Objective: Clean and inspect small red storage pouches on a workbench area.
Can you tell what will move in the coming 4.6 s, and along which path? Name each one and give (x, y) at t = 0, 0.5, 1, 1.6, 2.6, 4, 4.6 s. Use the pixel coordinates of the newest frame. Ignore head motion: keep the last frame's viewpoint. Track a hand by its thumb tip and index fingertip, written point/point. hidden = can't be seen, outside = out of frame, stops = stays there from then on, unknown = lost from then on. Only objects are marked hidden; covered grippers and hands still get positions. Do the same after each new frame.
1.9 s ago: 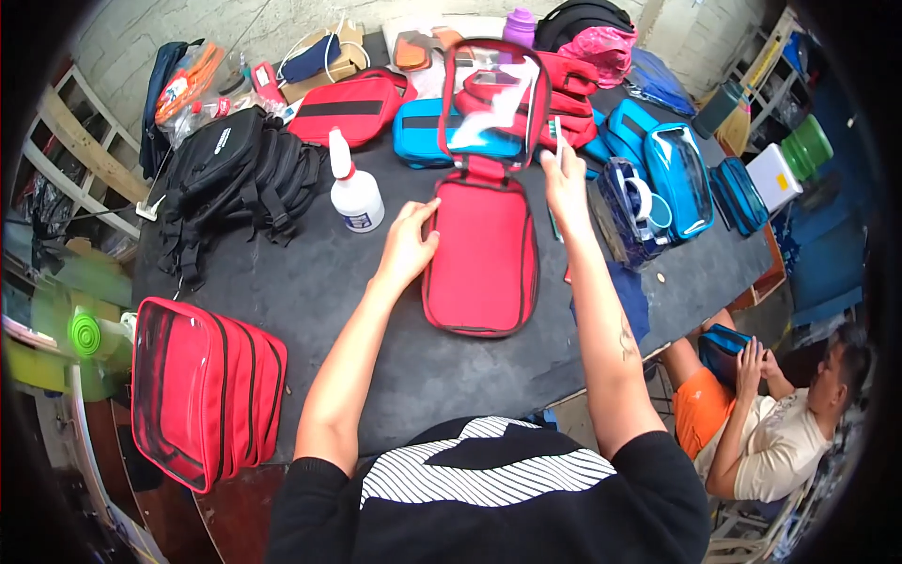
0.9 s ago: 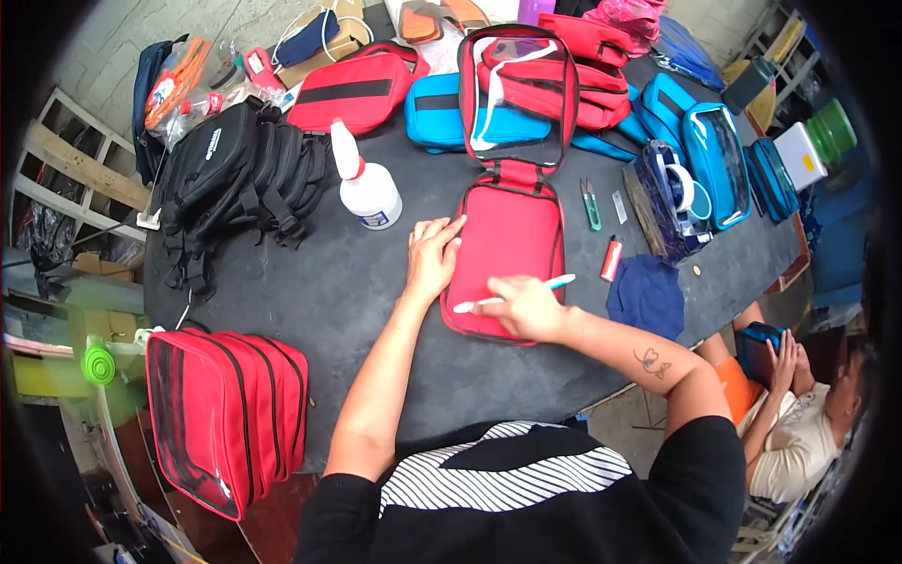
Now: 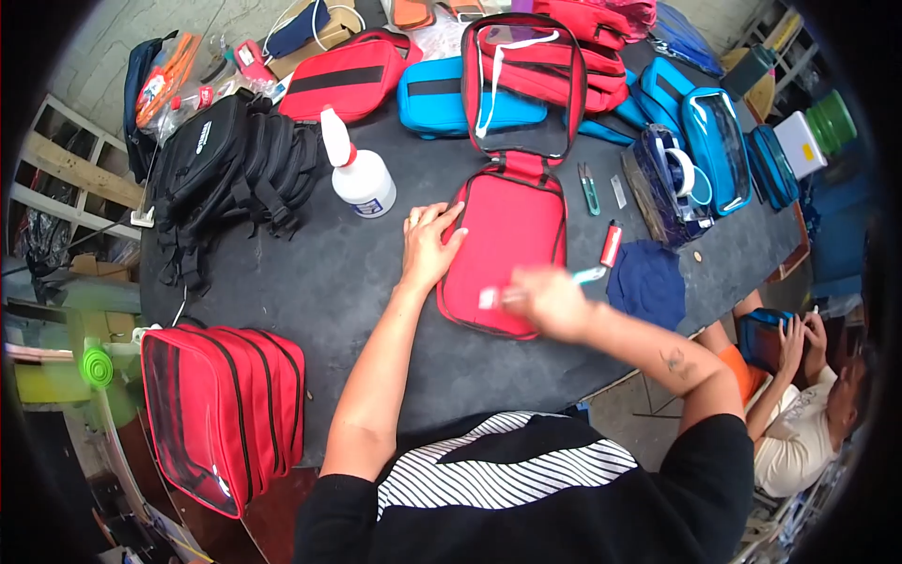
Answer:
red pouch with clear lid: (507, 226) (507, 226) (507, 226) (544, 218) (573, 283) (521, 216) (546, 241)
teal and white toothbrush: (543, 286) (591, 271) (584, 235) (712, 323) stops
left hand: (464, 235)/(461, 205) (466, 234)/(466, 203) (460, 231)/(455, 203) (474, 186)/(466, 195) (510, 227)/(507, 253) (427, 165)/(465, 166) (520, 265)/(526, 180)
right hand: (515, 307)/(505, 301) (556, 281)/(542, 269) (549, 215)/(535, 207) (623, 213)/(606, 216) (693, 259)/(664, 178) (625, 205)/(595, 183) (651, 184)/(606, 160)

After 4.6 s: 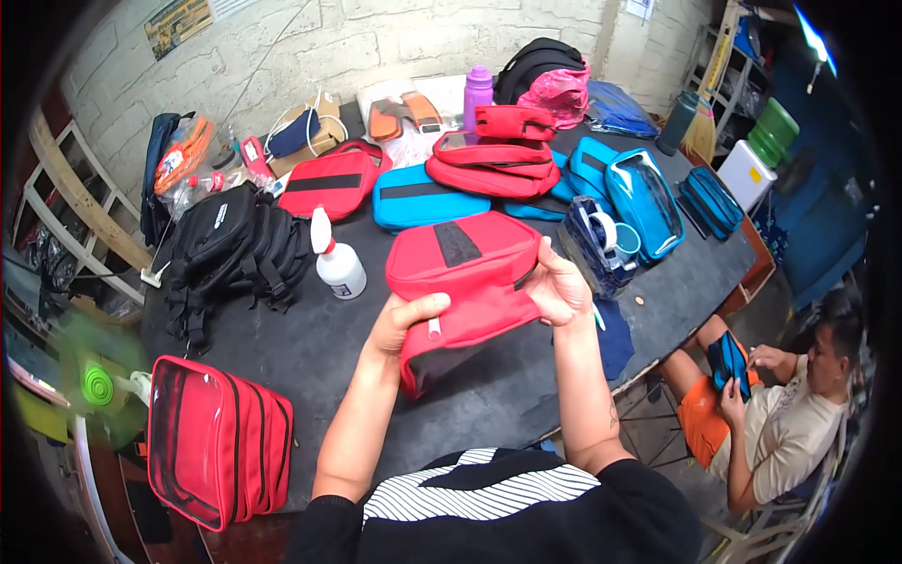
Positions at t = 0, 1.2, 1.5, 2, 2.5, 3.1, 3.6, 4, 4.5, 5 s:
red pouch with clear lid: (468, 289) (439, 328) (441, 333) (452, 323) (446, 323) (456, 331) (451, 330) (451, 332) (466, 342) (459, 345)
green thread snips: (527, 261) (527, 261) (526, 259) (520, 254) (509, 251) (504, 265) (516, 279) (498, 282) (542, 259) (498, 268)
left hand: (446, 302)/(453, 251) (435, 268)/(425, 264) (448, 279)/(440, 273) (450, 276)/(448, 260) (450, 277)/(447, 259) (472, 291)/(466, 277) (455, 288)/(456, 274) (468, 292)/(468, 280) (455, 294)/(459, 277) (459, 297)/(463, 283)
right hand: (550, 238)/(513, 229) (547, 275)/(550, 273) (539, 273)/(533, 258) (486, 268)/(515, 253) (477, 262)/(514, 253) (489, 280)/(509, 278) (483, 292)/(491, 262) (497, 258)/(499, 255) (518, 280)/(518, 248) (513, 278)/(491, 255)

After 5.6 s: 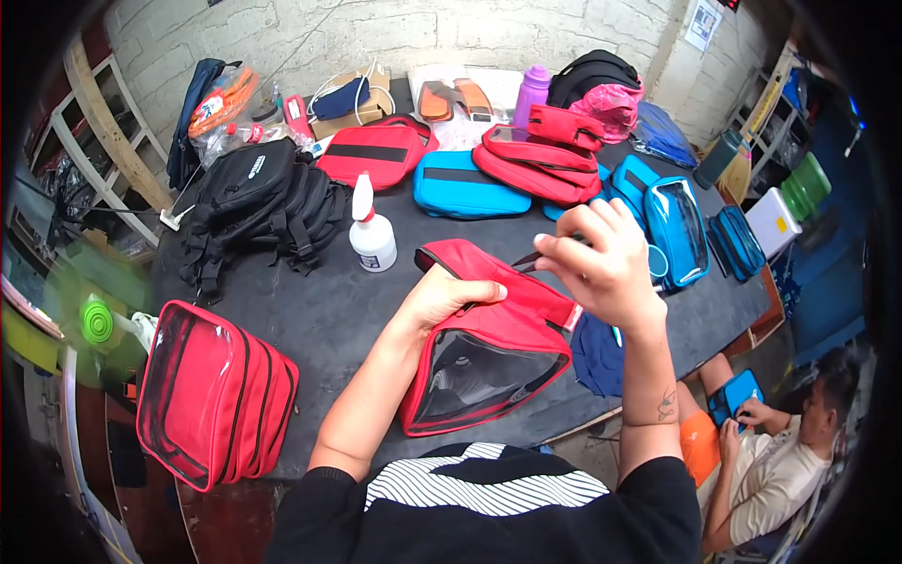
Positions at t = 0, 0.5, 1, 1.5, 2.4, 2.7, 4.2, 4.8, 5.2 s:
red pouch with clear lid: (490, 336) (494, 337) (502, 304) (531, 274) (515, 256) (515, 267) (525, 255) (543, 216) (493, 288)
green thread snips: (536, 258) (556, 276) (594, 270) (626, 237) (569, 256) (574, 259) hidden hidden (575, 273)
left hand: (503, 293)/(507, 278) (500, 296)/(503, 281) (481, 247)/(492, 238) (476, 249)/(481, 253) (514, 251)/(487, 263) (523, 248)/(499, 269) (461, 181)/(475, 187) (464, 207)/(480, 202) (444, 212)/(457, 211)
right hand: (545, 266)/(550, 245) (567, 281)/(573, 273) (570, 270)/(561, 280) (604, 227)/(599, 239) (531, 258)/(563, 243) (535, 247)/(572, 256) (600, 262)/(595, 268) (620, 229)/(605, 239) (590, 244)/(578, 242)

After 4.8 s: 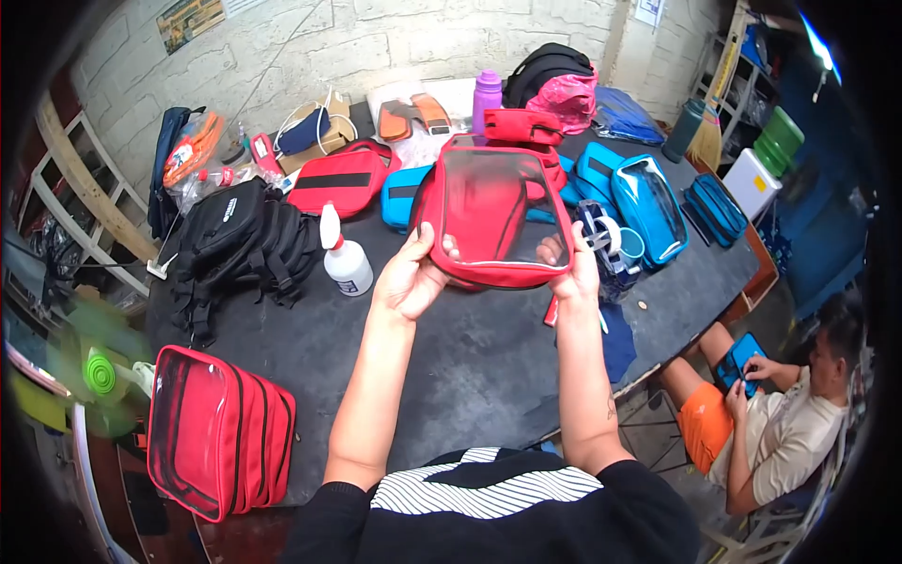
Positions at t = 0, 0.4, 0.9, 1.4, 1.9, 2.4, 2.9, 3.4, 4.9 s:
red pouch with clear lid: (496, 219) (462, 296) (462, 308) (451, 311) (444, 331) (445, 339) stops
green thread snips: hidden (542, 268) (567, 266) stops
navy blue cloth: (613, 343) (613, 343) (613, 343) (613, 343) (613, 343) (583, 330) (607, 300) (483, 251) (494, 297)
white spray bottle: (345, 261) (345, 261) (345, 261) (345, 261) (345, 261) (345, 261) (352, 255) (424, 269) (370, 253)
left hand: (421, 223)/(437, 216) (406, 230)/(418, 228) (411, 251)/(418, 241) (386, 253)/(396, 246) (375, 415)/(360, 398) (359, 356)/(341, 324) (352, 248)/(337, 217) (434, 277)/(425, 261) (453, 341)/(438, 302)
right hand: (583, 218)/(568, 230) (555, 238)/(543, 237) (554, 249)/(547, 263) (483, 326)/(525, 239) (542, 232)/(546, 234) (574, 322)/(590, 302) (635, 291)/(639, 292) (508, 259)/(506, 256) (469, 333)/(462, 307)

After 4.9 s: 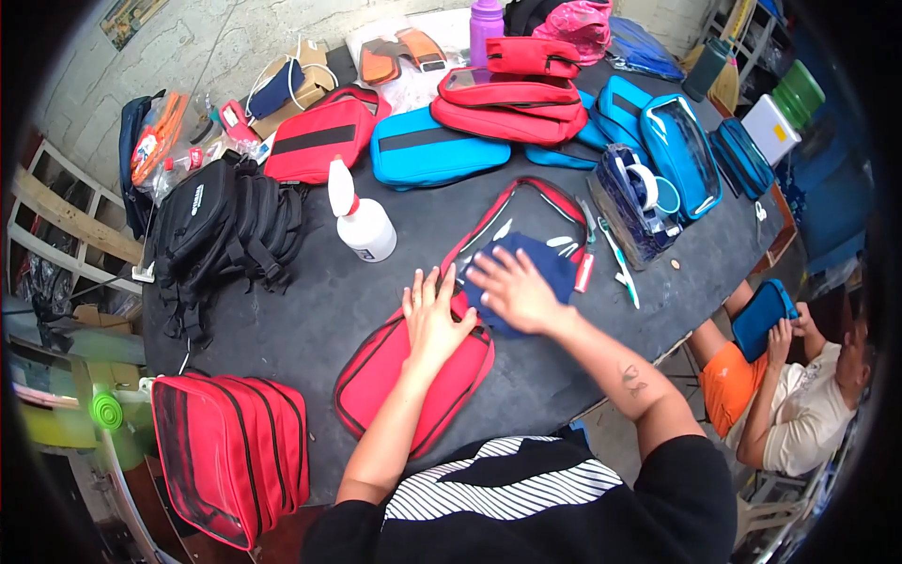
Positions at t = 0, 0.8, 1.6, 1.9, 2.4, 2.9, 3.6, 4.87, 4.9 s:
navy blue cloth: (524, 282) (523, 252) (550, 239) (551, 241) (566, 260) (541, 282) (550, 248) (524, 291) (523, 292)
right hand: (488, 301)/(478, 271) (487, 259)/(485, 238) (509, 232)/(535, 204) (514, 242)/(524, 210) (530, 246)/(563, 229) (501, 271)/(535, 248) (518, 227)/(532, 203) (521, 311)/(496, 289) (510, 322)/(484, 299)

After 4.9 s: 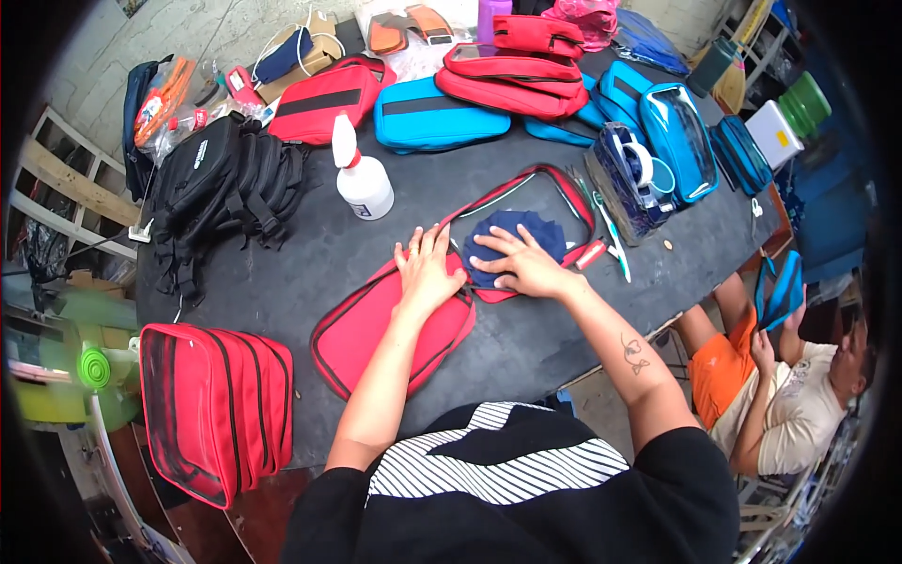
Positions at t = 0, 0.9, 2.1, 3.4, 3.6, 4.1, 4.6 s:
red pouch with clear lid: (451, 279) (473, 237) (446, 254) (449, 245) (455, 244) (458, 253) (458, 253)
navy blue cloth: (516, 247) (678, 194) (450, 227) (517, 298) (503, 322) (591, 197) (421, 156)
white spray bottle: (362, 179) (362, 179) (362, 179) (362, 179) (362, 179) (362, 179) (392, 175)
left hand: (457, 273)/(443, 225) (450, 263)/(456, 262) (414, 282)/(422, 279) (411, 279)/(418, 282) (410, 282)/(417, 282) (357, 172)/(307, 146) (418, 180)/(410, 149)
right hand: (502, 287)/(477, 263) (686, 180)/(697, 165) (422, 243)/(409, 216) (490, 319)/(485, 293) (477, 335)/(473, 313) (612, 181)/(612, 168) (427, 123)/(411, 116)

